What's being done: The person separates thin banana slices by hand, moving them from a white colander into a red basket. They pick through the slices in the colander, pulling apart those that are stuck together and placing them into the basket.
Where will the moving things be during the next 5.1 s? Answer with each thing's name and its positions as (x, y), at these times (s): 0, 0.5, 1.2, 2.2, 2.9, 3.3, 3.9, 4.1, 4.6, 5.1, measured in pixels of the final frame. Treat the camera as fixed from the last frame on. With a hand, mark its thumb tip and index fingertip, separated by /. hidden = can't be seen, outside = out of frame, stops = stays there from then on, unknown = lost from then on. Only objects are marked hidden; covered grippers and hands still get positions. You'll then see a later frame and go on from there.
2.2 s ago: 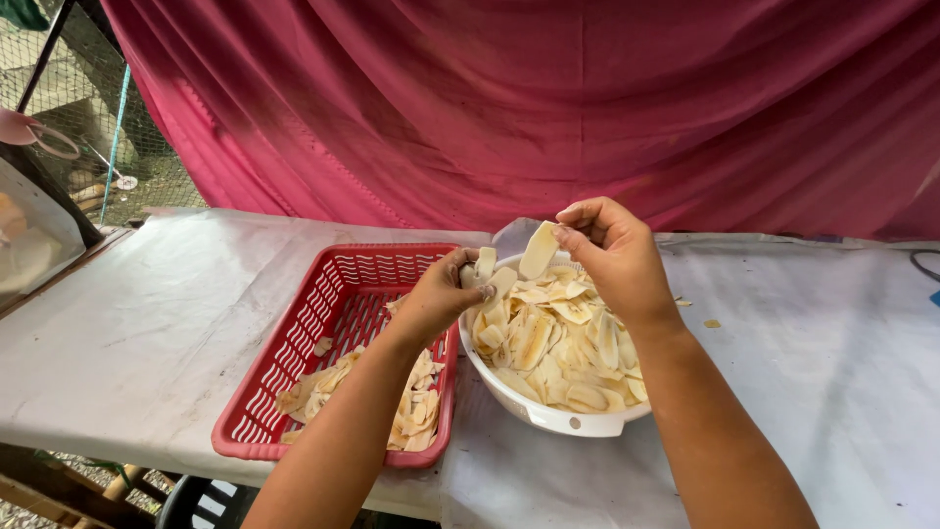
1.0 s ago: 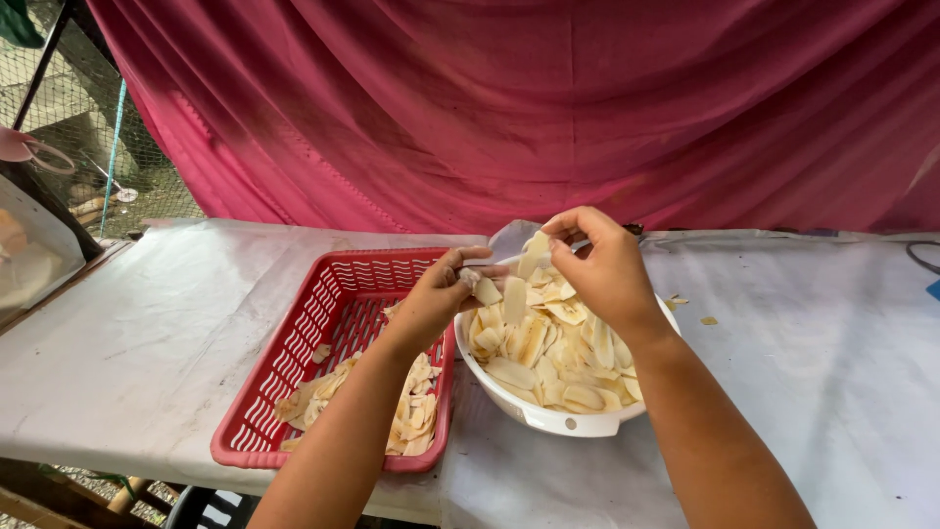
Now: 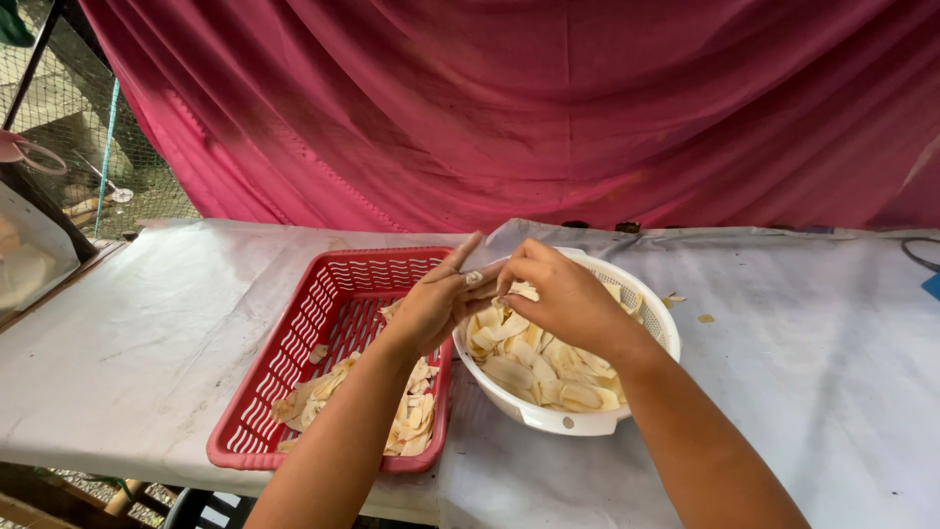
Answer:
clump of banana slices: hidden hidden hidden hidden hidden (357, 393) (380, 369) (382, 334) (458, 260) (472, 266)
browned banana slice: (391, 310) (391, 310) (424, 268) hidden hidden hidden hidden hidden hidden hidden
left hand: (473, 275)/(478, 239) (497, 320)/(494, 241) (419, 269)/(417, 273) (423, 275)/(418, 258) (370, 372)/(349, 352) (369, 393)/(360, 368) (378, 382)/(390, 349) (380, 342)/(390, 316) (459, 264)/(459, 240) (471, 271)/(470, 250)
right hand: (505, 304)/(509, 291) (517, 285)/(516, 277) (523, 275)/(524, 266) (516, 274)/(517, 266) (507, 287)/(510, 274) (507, 289)/(510, 277) (508, 291)/(509, 278) (505, 295)/(505, 282) (495, 282)/(498, 255) (518, 273)/(505, 258)

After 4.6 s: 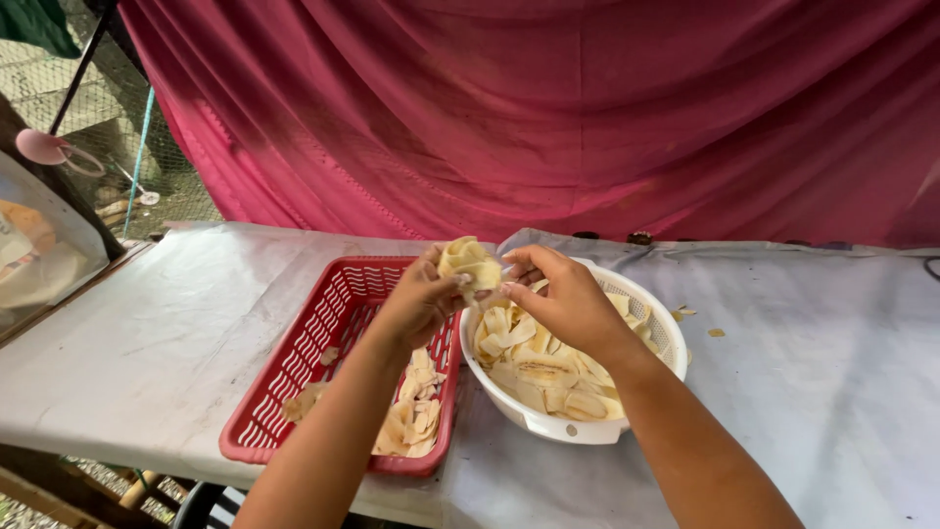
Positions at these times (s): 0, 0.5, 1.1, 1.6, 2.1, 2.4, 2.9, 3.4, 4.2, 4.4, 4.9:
clump of banana slices: (468, 267) (481, 274) (471, 271) (482, 280) (470, 276) (484, 281) (464, 270) (484, 283) (484, 291) (483, 295) (467, 294)
left hand: (469, 272)/(470, 248) (481, 279)/(480, 259) (471, 273)/(468, 257) (477, 274)/(478, 265) (471, 273)/(473, 261) (493, 289)/(489, 271) (471, 274)/(465, 257) (495, 291)/(489, 271) (462, 266)/(489, 273) (463, 270)/(489, 274) (456, 265)/(483, 271)
right hand: (503, 290)/(506, 264) (526, 282)/(514, 267) (669, 242)/(676, 254) (518, 289)/(514, 261) (549, 280)/(535, 268) (538, 288)/(522, 279) (535, 299)/(524, 298) (515, 301)/(514, 286) (514, 305)/(508, 263) (520, 286)/(504, 265) (527, 273)/(521, 262)

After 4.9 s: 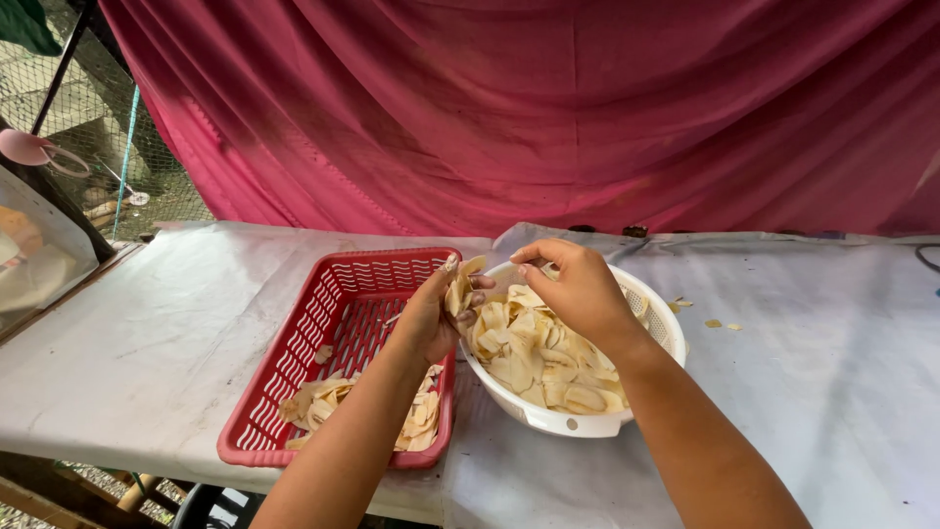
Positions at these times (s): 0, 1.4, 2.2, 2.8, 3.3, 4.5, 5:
clump of banana slices: (463, 291) (492, 276) (485, 277) (517, 276) (489, 249) (493, 265) (477, 268)
left hand: (452, 261)/(479, 268) (490, 278)/(497, 270) (480, 274)/(490, 270) (527, 288)/(529, 268) (504, 262)/(490, 240) (505, 265)/(492, 257) (463, 271)/(478, 253)
right hand: (523, 269)/(518, 257) (537, 266)/(532, 256) (561, 248)/(552, 239) (543, 259)/(528, 254) (544, 261)/(539, 244) (522, 289)/(521, 274) (560, 255)/(549, 255)

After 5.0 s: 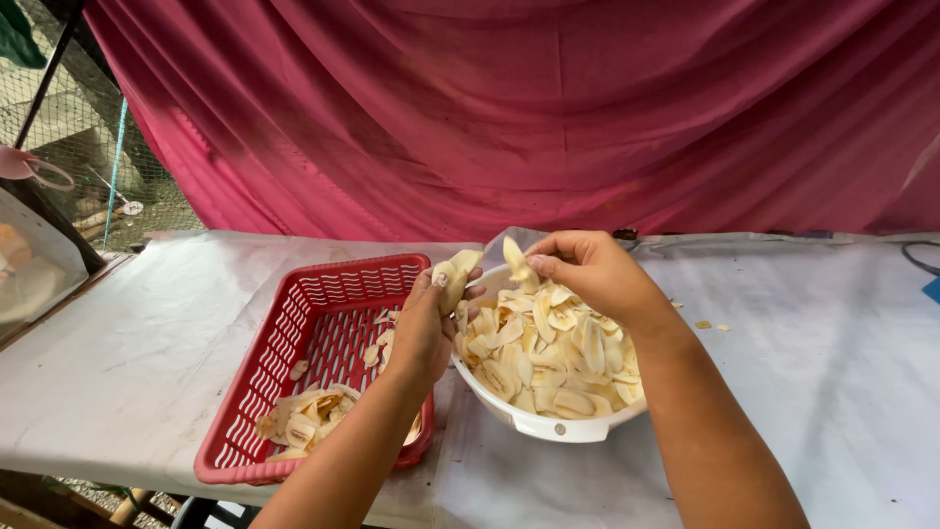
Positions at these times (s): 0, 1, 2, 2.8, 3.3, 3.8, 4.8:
clump of banana slices: (455, 278) (485, 301) (494, 300) (498, 305) (497, 299) (452, 323) (482, 299)
left hand: (441, 282)/(457, 263) (477, 297)/(492, 282) (490, 310)/(491, 297) (491, 308)/(491, 298) (488, 299)/(492, 288) (435, 289)/(450, 277) (483, 307)/(483, 274)
right hand: (534, 265)/(524, 264) (502, 311)/(508, 307) (527, 290)/(517, 277) (551, 237)/(550, 229) (505, 291)/(491, 274) (519, 268)/(514, 270) (510, 286)/(495, 269)

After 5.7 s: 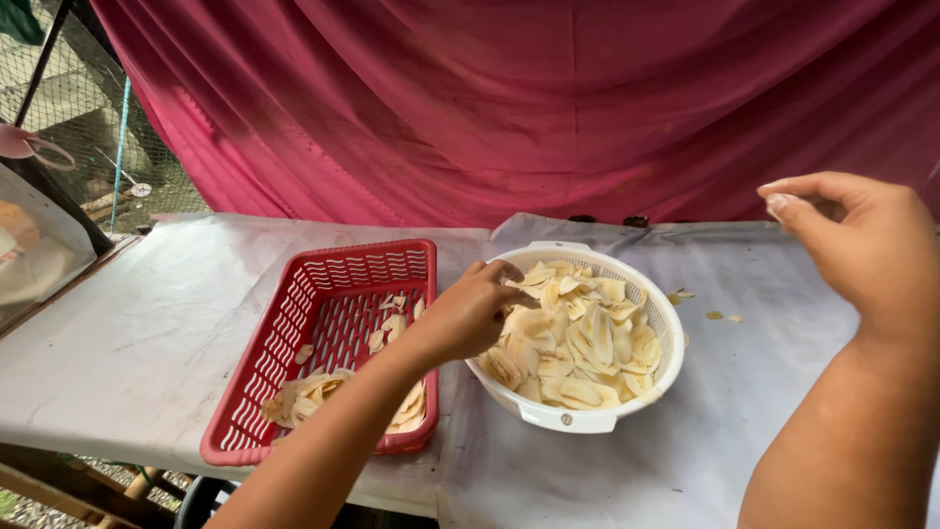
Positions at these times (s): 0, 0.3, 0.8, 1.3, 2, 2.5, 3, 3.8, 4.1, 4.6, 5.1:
bunch of banana slices: hidden hidden hidden (330, 336) (492, 302) (498, 308) (499, 295) (484, 289) (490, 296) stops
small banana scrap: (775, 210) (789, 250) (692, 315) stops
left hand: (504, 317)/(529, 305) (432, 308)/(442, 286) (345, 380)/(352, 346) (328, 330)/(331, 319) (474, 286)/(499, 288) (490, 315)/(509, 286) (494, 299)/(503, 274) (480, 288)/(488, 271) (483, 288)/(497, 280) (483, 304)/(497, 280) (479, 309)/(491, 276)
right hand: (775, 200)/(771, 186) (786, 230)/(787, 211) (793, 199)/(794, 188) (718, 217)/(717, 200) (510, 309)/(500, 275) (505, 286)/(502, 282) (513, 280)/(515, 272) (508, 289)/(510, 261) (509, 287)/(508, 276) (508, 292)/(504, 274) (530, 242)/(528, 237)

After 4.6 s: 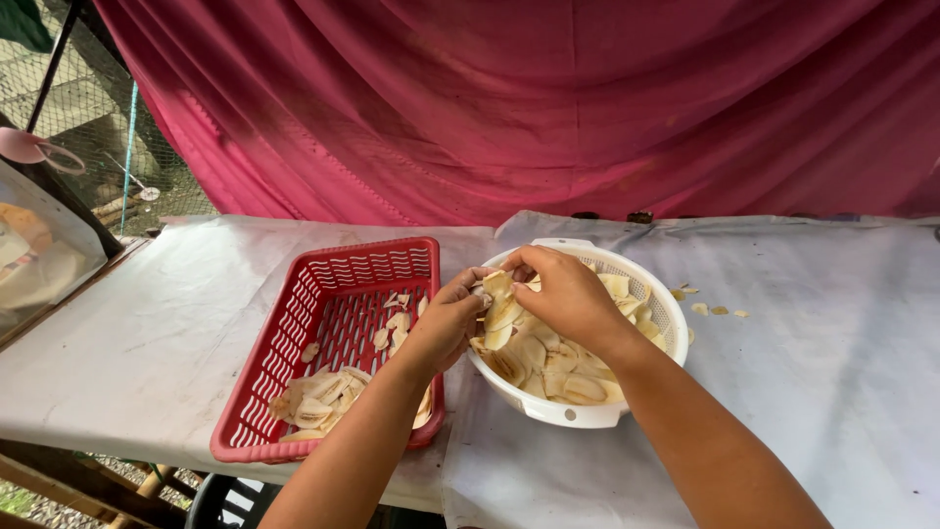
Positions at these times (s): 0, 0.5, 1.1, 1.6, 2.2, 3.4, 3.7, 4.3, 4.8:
bunch of banana slices: (498, 298) (501, 295) (501, 296) (492, 289) (492, 276) (491, 277) (489, 277) (499, 286) (490, 275)
left hand: (488, 300)/(502, 276) (484, 306)/(496, 272) (492, 287)/(500, 281) (485, 282)/(496, 273) (486, 278)/(490, 264) (499, 291)/(493, 261) (500, 291)/(494, 260) (512, 311)/(514, 272) (491, 287)/(493, 260)
right hand: (513, 288)/(508, 270) (535, 238)/(532, 233) (523, 270)/(514, 259) (512, 285)/(514, 278) (534, 245)/(534, 238) (559, 220)/(552, 212) (532, 250)/(521, 236) (528, 262)/(520, 256) (514, 269)/(508, 260)

